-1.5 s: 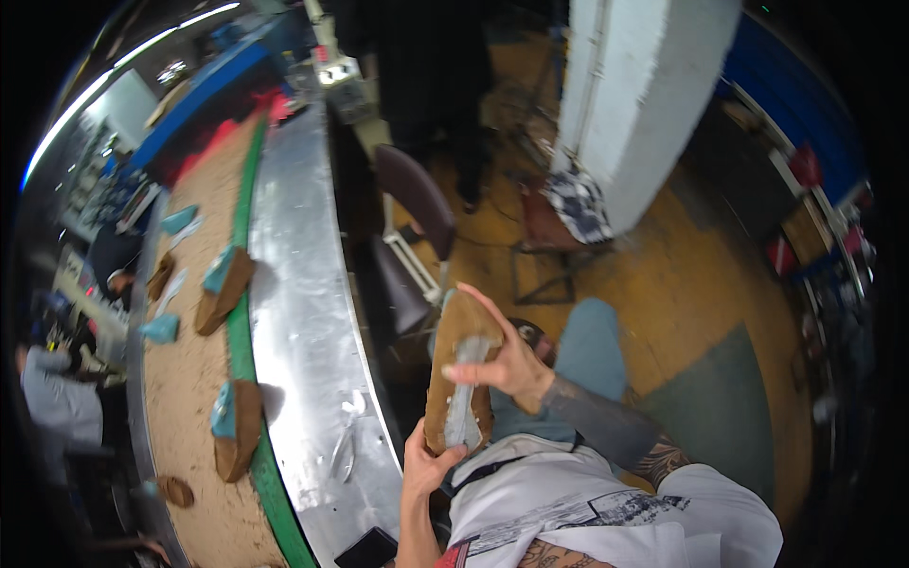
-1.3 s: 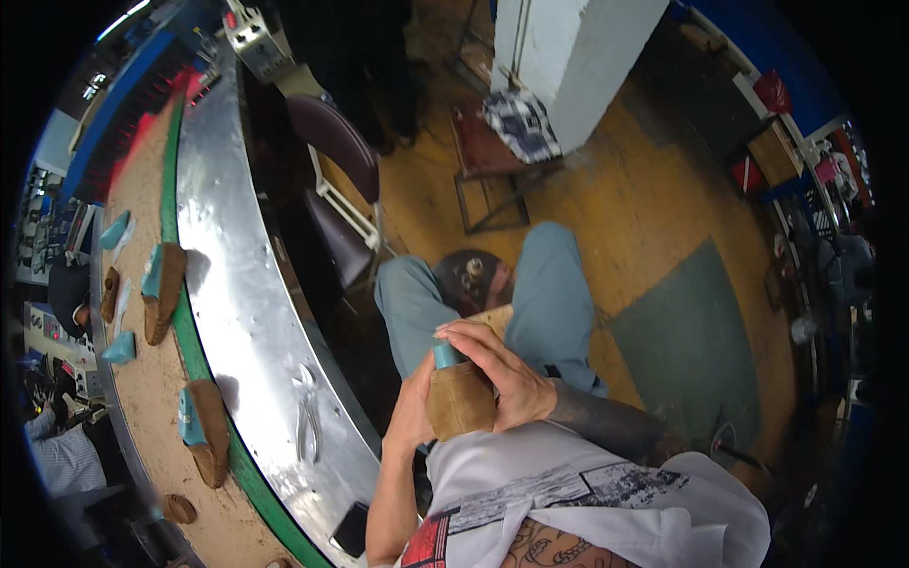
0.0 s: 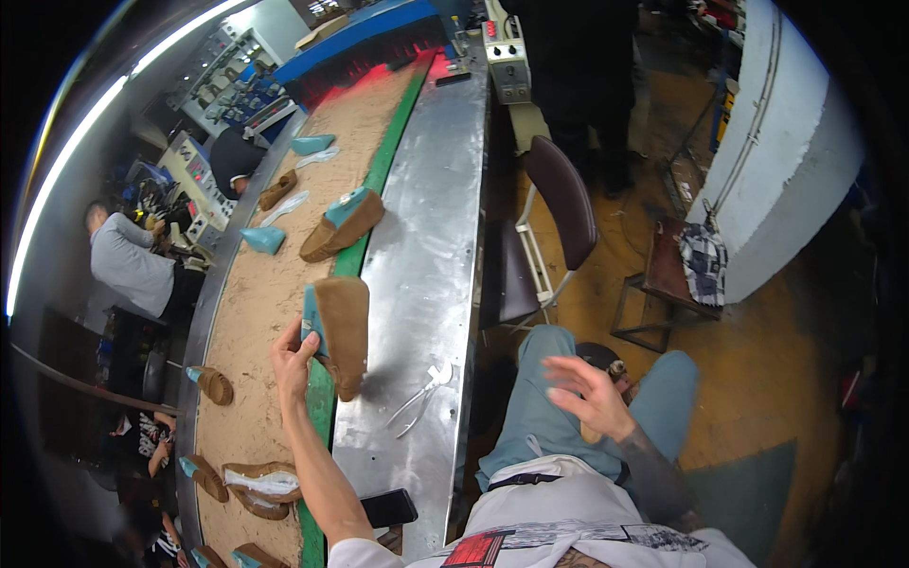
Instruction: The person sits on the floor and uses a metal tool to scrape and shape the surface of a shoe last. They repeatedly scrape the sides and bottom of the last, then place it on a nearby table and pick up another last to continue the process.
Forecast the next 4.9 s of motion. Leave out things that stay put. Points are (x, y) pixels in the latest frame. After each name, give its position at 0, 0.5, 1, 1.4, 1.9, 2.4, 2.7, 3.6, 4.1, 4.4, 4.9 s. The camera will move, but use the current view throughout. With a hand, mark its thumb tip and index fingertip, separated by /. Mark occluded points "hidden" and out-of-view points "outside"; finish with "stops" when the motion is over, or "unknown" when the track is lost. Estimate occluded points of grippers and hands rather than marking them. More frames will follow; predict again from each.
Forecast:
brown suede moccasin on teal last: (338, 334) (622, 412) (654, 424) (629, 480) (622, 494) (621, 502) (618, 507) (602, 401) (613, 383) stops
left hand: (318, 335)/(314, 317) (600, 366)/(611, 363) (640, 432)/(657, 384) (597, 484)/(633, 445) (584, 500)/(619, 471) (590, 507)/(616, 484) (588, 521)/(614, 492) (615, 361)/(611, 347) (610, 360)/(601, 352) (599, 363)/(618, 344) (608, 356)/(625, 344)
right hand: (550, 399)/(548, 358) (635, 381)/(644, 331) (646, 444)/(675, 379) (613, 506)/(659, 433) (608, 519)/(661, 448) (609, 528)/(658, 462) (609, 532)/(655, 471) (620, 359)/(623, 352) (613, 365)/(617, 344) stops

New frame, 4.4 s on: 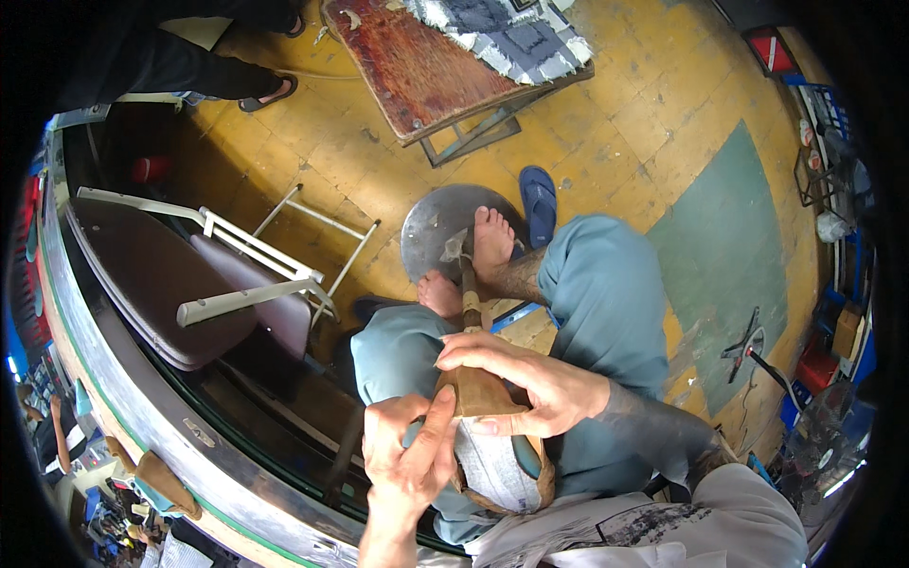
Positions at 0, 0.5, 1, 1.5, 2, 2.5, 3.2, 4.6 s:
brown suede moccasin on teal last: (493, 437) (498, 452) (501, 455) (494, 448) (491, 443) (490, 445) (377, 391) (364, 396)
metal lasting pliers: hidden hidden hidden (332, 543) (398, 411) (434, 459) (365, 491) (380, 448)
left hand: (446, 419)/(447, 388) (450, 405)/(457, 385) (432, 407)/(432, 392) (339, 549)/(329, 545) (396, 448)/(378, 402) (416, 487)/(412, 448) (346, 495)/(370, 463) (358, 448)/(386, 422)
right hand: (476, 433)/(443, 367) (479, 426)/(442, 359) (475, 417)/(438, 354) (475, 408)/(433, 347) (467, 402)/(429, 340) (468, 408)/(429, 338) (443, 392)/(447, 313) (406, 403)/(344, 349)

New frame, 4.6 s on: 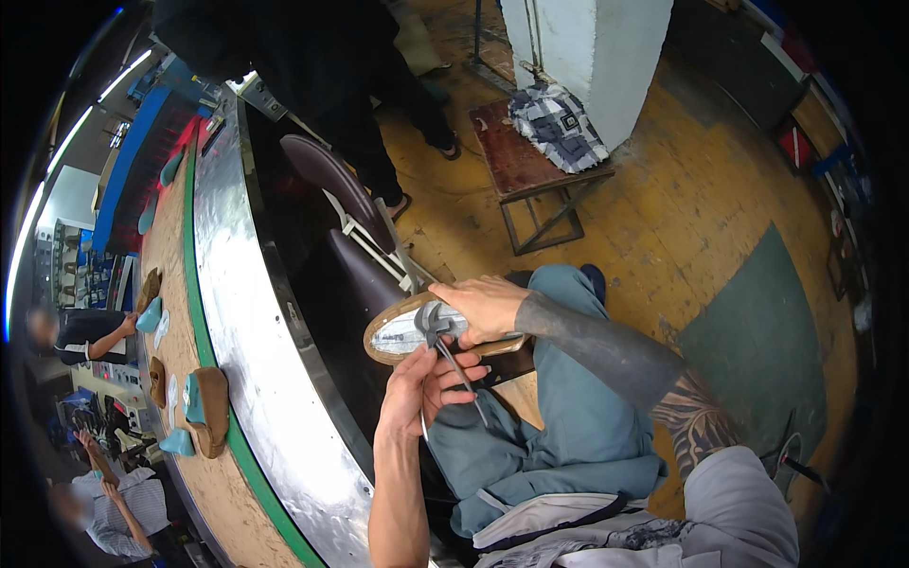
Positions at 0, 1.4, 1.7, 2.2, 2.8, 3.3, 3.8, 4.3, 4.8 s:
brown suede moccasin on teal last: (440, 328) (438, 323) (440, 326) (442, 322) (445, 313) (462, 309) (516, 317) (569, 325) (549, 332)
metal lasting pliers: (442, 352) (401, 332) (396, 334) (346, 275) (406, 293) (487, 278) (446, 337) (416, 379) (517, 360)
left hand: (426, 345)/(451, 340) (408, 357)/(407, 342) (394, 359)/(388, 324) (372, 306)/(345, 268) (401, 316)/(385, 270) (474, 297)/(469, 252) (365, 274)/(353, 274) (424, 375)/(433, 383) (514, 387)/(514, 359)
right hand: (467, 341)/(440, 290) (461, 343)/(428, 287) (462, 338)/(435, 292) (456, 331)/(436, 296) (464, 343)/(469, 292) (507, 341)/(514, 284) (383, 248)/(376, 221) (528, 298)/(556, 251) (580, 343)/(587, 334)

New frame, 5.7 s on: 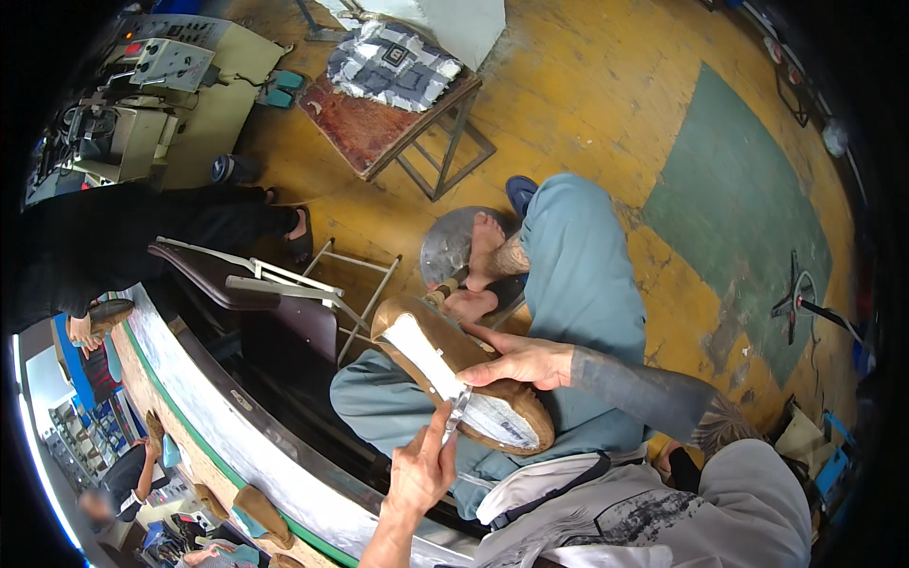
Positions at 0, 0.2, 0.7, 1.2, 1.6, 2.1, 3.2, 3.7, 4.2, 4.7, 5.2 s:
brown suede moccasin on teal last: (462, 375) (461, 371) (464, 366) (465, 365) (463, 363) (459, 366) (456, 361) (458, 360) (455, 362) (453, 364) (467, 354)
metal lasting pliers: (456, 416) (450, 418) (394, 327) (365, 347) (422, 350) (453, 383) (490, 425) (446, 425) (478, 406) (497, 404) (435, 382)
left hand: (447, 439)/(440, 401) (440, 455)/(433, 421) (385, 383)/(375, 320) (390, 386)/(350, 338) (416, 391)/(394, 342) (454, 420)/(429, 373) (491, 456)/(490, 425) (454, 455)/(443, 424) (472, 436)/(462, 397) (480, 438)/(477, 398) (453, 417)/(421, 377)
right hand: (460, 379)/(461, 335) (455, 380)/(461, 331) (452, 384)/(453, 332) (453, 386)/(454, 335) (455, 386)/(450, 317) (495, 375)/(485, 369) (491, 381)/(476, 368) (493, 394)/(482, 370) (490, 415)/(481, 371) (500, 426)/(480, 369) (504, 384)/(497, 344)

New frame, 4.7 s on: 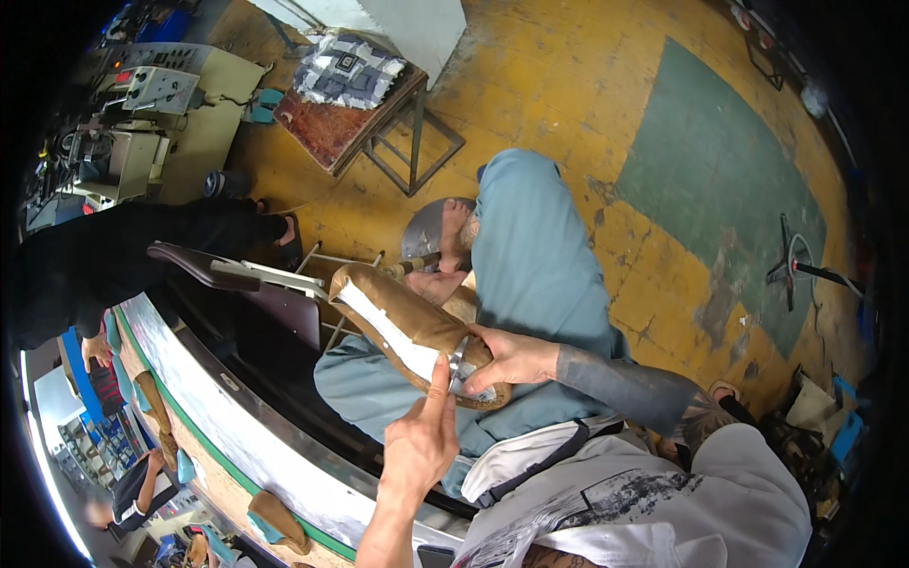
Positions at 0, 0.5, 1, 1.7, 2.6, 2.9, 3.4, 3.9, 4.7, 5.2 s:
brown suede moccasin on teal last: (418, 337) (428, 324) (441, 316) (420, 336) (387, 553) (420, 536) (417, 534) (304, 483) outside outside
brown suede moccasin on teal last: (278, 521) (278, 521) (278, 521) (278, 521) (278, 521) (278, 521) (278, 521) (278, 521) (277, 523) (314, 389)
metal lasting pliers: (456, 366) (392, 346) (334, 295) (329, 482) (331, 499) stops
left hand: (444, 405)/(433, 360) (413, 381)/(381, 344) (357, 322)/(331, 293) (340, 485)/(327, 488) outside/(320, 495) (416, 559)/(383, 520) (404, 546)/(378, 508) (336, 536)/(323, 472) (273, 527)/(258, 523) (278, 388)/(280, 342)
right hand: (466, 394)/(448, 344) (464, 348)/(461, 315) (455, 324)/(482, 304) (364, 337)/(365, 270) (449, 560)/(324, 539) (467, 532)/(363, 535) (461, 524)/(355, 529) (301, 506)/(257, 437) (353, 357)/(343, 332) (269, 446)/(201, 370)

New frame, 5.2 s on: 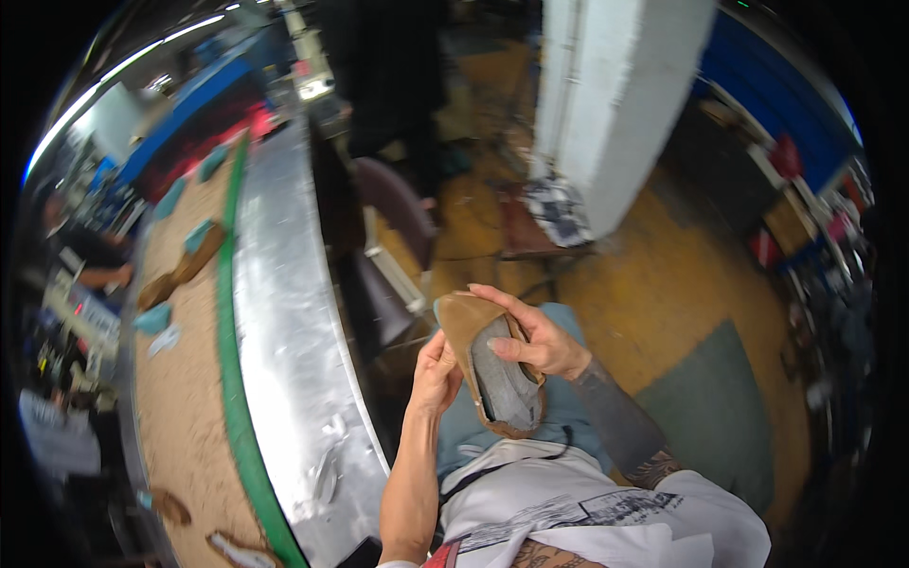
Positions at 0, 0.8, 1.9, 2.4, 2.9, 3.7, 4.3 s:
brown suede moccasin on teal last: (490, 364) (571, 435) (565, 414) (557, 428) (563, 406) (506, 379) (506, 378)
left hand: (452, 346)/(463, 325) (552, 468)/(548, 398) (543, 445)/(557, 394) (536, 472)/(559, 463) (551, 443)/(549, 398) (503, 356)/(497, 363) (332, 453)/(312, 448)
right hand: (484, 364)/(470, 291) (562, 470)/(570, 389) (577, 464)/(566, 355) (543, 381)/(531, 401) (550, 345)/(534, 375) (498, 323)/(505, 305) (503, 328)/(495, 310)

